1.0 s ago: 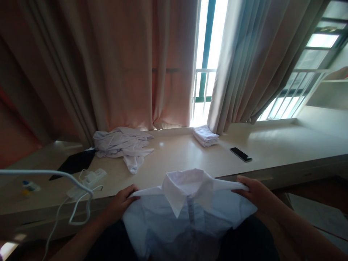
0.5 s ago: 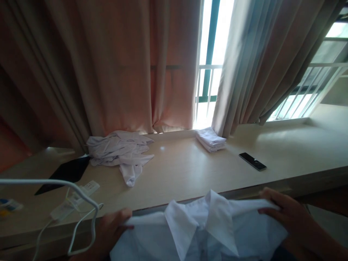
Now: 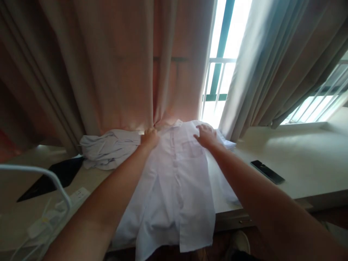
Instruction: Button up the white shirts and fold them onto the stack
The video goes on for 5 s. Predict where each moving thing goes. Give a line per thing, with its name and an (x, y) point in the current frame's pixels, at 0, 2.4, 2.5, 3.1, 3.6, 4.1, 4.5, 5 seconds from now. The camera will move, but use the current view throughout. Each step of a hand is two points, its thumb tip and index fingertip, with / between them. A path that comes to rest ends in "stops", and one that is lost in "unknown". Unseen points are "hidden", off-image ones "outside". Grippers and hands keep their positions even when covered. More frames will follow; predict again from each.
white button-up shirt: (175, 185) (169, 175) (168, 174) (166, 179) (164, 184) (164, 187) stops
right hand: (194, 135)/(198, 127) (175, 184)/(173, 176) (175, 184)/(173, 176) (177, 186)/(174, 176) (177, 186)/(180, 186) (183, 187)/(184, 190) (184, 204)/(179, 192) (199, 218)/(193, 203)

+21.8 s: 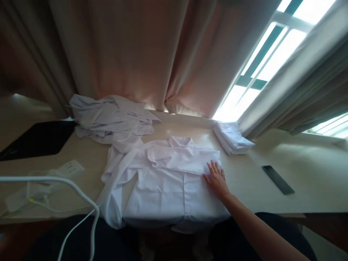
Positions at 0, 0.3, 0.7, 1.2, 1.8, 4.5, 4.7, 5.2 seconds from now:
white button-up shirt: (177, 186) (179, 183) (189, 182) (183, 180) (186, 183) (189, 189) (194, 195) (185, 198)
right hand: (205, 175)/(208, 163) (215, 181)/(216, 170) (223, 172)/(225, 163) (214, 172)/(220, 161) (213, 172)/(217, 161) outside outside/(151, 212) (156, 209)/(151, 207)

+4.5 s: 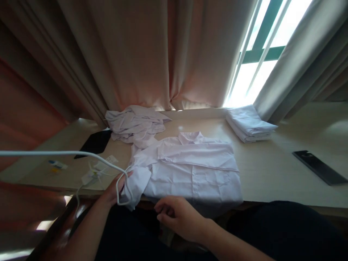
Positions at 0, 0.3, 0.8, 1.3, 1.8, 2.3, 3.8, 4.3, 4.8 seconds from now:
white button-up shirt: (189, 173) (188, 174) (179, 176) (177, 178) (183, 173) (181, 173) (184, 173) (187, 171) (186, 171)
left hand: (137, 171)/(139, 173) (149, 175)/(155, 170) (145, 172)/(151, 169) (150, 167)/(152, 163) (151, 153)/(154, 147) (154, 155)/(154, 147) (157, 163)/(154, 166) (157, 156)/(155, 160) (157, 151)/(157, 148)
right hand: (159, 220)/(155, 210) (144, 212)/(154, 185) (157, 183)/(155, 182) (191, 166)/(194, 165) (211, 180)/(213, 176) (223, 158)/(227, 159) unknown

